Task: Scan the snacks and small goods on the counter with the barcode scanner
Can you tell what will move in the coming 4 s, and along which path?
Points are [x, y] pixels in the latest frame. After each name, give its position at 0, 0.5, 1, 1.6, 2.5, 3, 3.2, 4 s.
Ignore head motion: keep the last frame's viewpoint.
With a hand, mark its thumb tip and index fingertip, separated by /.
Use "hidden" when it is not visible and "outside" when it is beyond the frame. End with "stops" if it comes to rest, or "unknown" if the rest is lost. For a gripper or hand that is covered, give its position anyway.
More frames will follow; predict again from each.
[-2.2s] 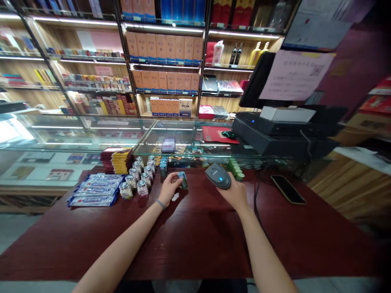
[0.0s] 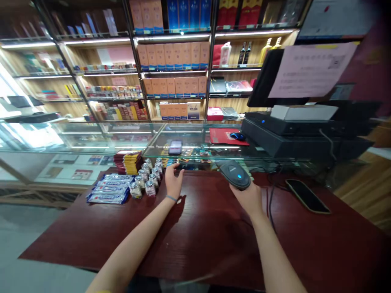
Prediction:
gray handheld barcode scanner: [235, 175] [205, 187] [204, 187] [201, 195] [218, 182] [255, 172] [267, 172] [272, 172]
small blue-green candy pack: [170, 170] [170, 170] [171, 172] [177, 176] [182, 178] [215, 169] [228, 170] [235, 168]
left hand: [184, 170]/[180, 164] [176, 175]/[170, 165] [173, 175]/[172, 168] [175, 173]/[176, 166] [184, 177]/[181, 172] [219, 171]/[213, 167] [231, 172]/[225, 168] [236, 170]/[233, 166]
right hand: [231, 183]/[236, 176] [206, 193]/[207, 189] [206, 194]/[207, 190] [207, 202]/[204, 191] [219, 190]/[221, 183] [252, 180]/[258, 171] [261, 179]/[268, 173] [266, 179]/[272, 174]

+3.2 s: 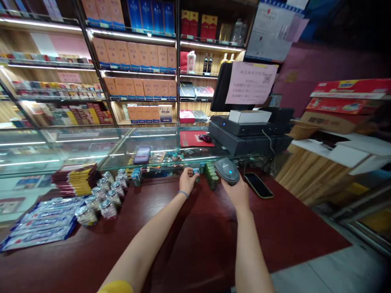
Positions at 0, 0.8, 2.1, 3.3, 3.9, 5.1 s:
gray handheld barcode scanner: [227, 171] [231, 171] [175, 189] [172, 194] [164, 208] [204, 174]
small blue-green candy pack: [196, 173] [202, 170] stops
small blue-green candy pack: [136, 178] [136, 178] [136, 178] [137, 181] [141, 185] [176, 174]
left hand: [199, 174]/[193, 171] [204, 171]/[202, 168] [136, 187]/[133, 181] [139, 184]/[137, 178] [138, 180]/[142, 174] [177, 177]/[175, 172]
right hand: [223, 178]/[228, 171] [226, 178]/[231, 172] [175, 197]/[178, 189] [174, 202]/[175, 193] [174, 212]/[168, 198] [205, 184]/[207, 174]

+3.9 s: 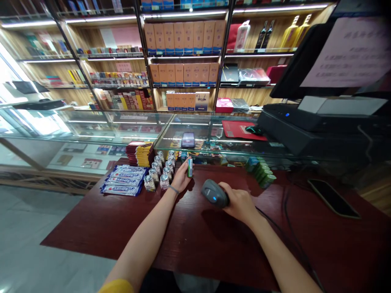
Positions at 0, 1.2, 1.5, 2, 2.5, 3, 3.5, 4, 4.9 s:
gray handheld barcode scanner: [214, 194] [263, 170] [289, 170] [309, 170] [312, 172] [266, 173] [227, 175] [222, 179] [218, 187]
small blue-green candy pack: [190, 168] [225, 164] [247, 166] [253, 167] stops
small blue-green candy pack: [184, 158] [184, 158] [184, 158] [184, 158] [184, 158] [184, 158] [184, 158] [184, 160] [191, 170]
left hand: [189, 163]/[190, 157] [228, 167]/[224, 162] [249, 168]/[246, 163] [255, 169]/[253, 166] [253, 170]/[251, 166] [212, 166]/[210, 160] [187, 169]/[182, 161] [189, 163]/[183, 154] [189, 167]/[192, 164]
right hand: [224, 201]/[219, 185] [263, 180]/[267, 171] [284, 178]/[292, 169] [300, 178]/[301, 175] [303, 178]/[303, 177] unknown

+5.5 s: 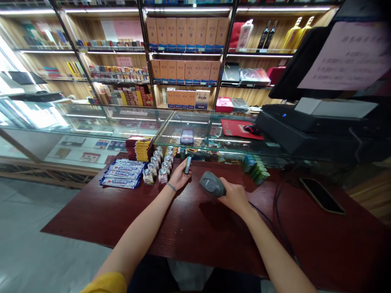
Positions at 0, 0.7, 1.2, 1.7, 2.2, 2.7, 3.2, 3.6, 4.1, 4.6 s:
gray handheld barcode scanner: [212, 185] [265, 166] [291, 167] [291, 168] [282, 167] [238, 168] [223, 170] [225, 173] [224, 175] [212, 185]
small blue-green candy pack: [188, 165] [229, 165] [250, 167] stops
small blue-green candy pack: [183, 152] [183, 152] [183, 152] [183, 152] [183, 152] [183, 152] [182, 154] [184, 151] [192, 163] [192, 164]
left hand: [187, 162]/[190, 159] [230, 168]/[227, 163] [250, 171]/[248, 166] [251, 171]/[249, 167] [236, 164]/[233, 158] [189, 157]/[186, 153] [188, 158]/[181, 149] [186, 154]/[182, 149] [192, 159]/[194, 159] [191, 161]/[193, 159]
right hand: [219, 191]/[218, 184] [262, 174]/[268, 167] [285, 175]/[291, 170] [286, 175]/[292, 171] [274, 174]/[280, 168] [235, 176]/[239, 166] [222, 179]/[224, 171] [224, 180]/[226, 173] [224, 183]/[227, 172] [219, 192]/[217, 184]

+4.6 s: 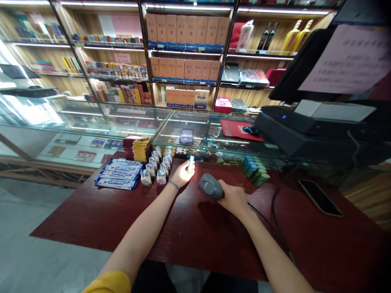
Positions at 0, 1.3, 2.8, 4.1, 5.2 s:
gray handheld barcode scanner: [211, 187] [291, 169] [266, 168] [216, 180] [212, 184]
small blue-green candy pack: [191, 164] [250, 173] hidden [254, 173] [254, 173]
small silver-lidded jar of pink candy: [161, 177] [161, 177] [161, 177] [162, 175] [186, 170]
left hand: [190, 162]/[192, 160] [250, 179]/[248, 172] [225, 171]/[222, 164] [166, 181]/[163, 169] [185, 164]/[185, 158]
right hand: [219, 194]/[217, 186] [284, 176]/[291, 172] [260, 175]/[264, 170] [216, 188]/[217, 179] [218, 192]/[218, 178]

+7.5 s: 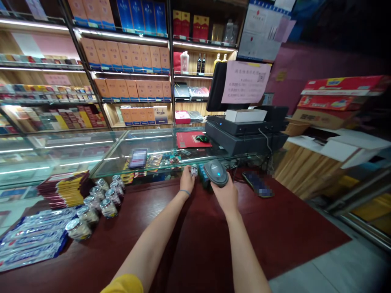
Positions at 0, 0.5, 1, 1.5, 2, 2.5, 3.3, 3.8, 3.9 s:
gray handheld barcode scanner: [216, 173] [214, 173] [191, 186] [167, 200] [166, 204] [168, 203] [159, 221] [164, 211] [167, 207]
small silver-lidded jar of pink candy: [194, 172] [193, 172] [179, 182] stops
small silver-lidded jar of pale candy: [109, 208] [109, 208] [109, 208] [109, 208] [109, 203] [113, 203] [127, 204] [132, 203] [136, 201]
left hand: [194, 176]/[192, 167] [194, 179]/[189, 168] [161, 187]/[157, 178] [99, 206]/[95, 197] [120, 210]/[108, 193] [119, 207]/[113, 195] [117, 202]/[124, 191] [127, 205]/[124, 190] [134, 203]/[129, 190]

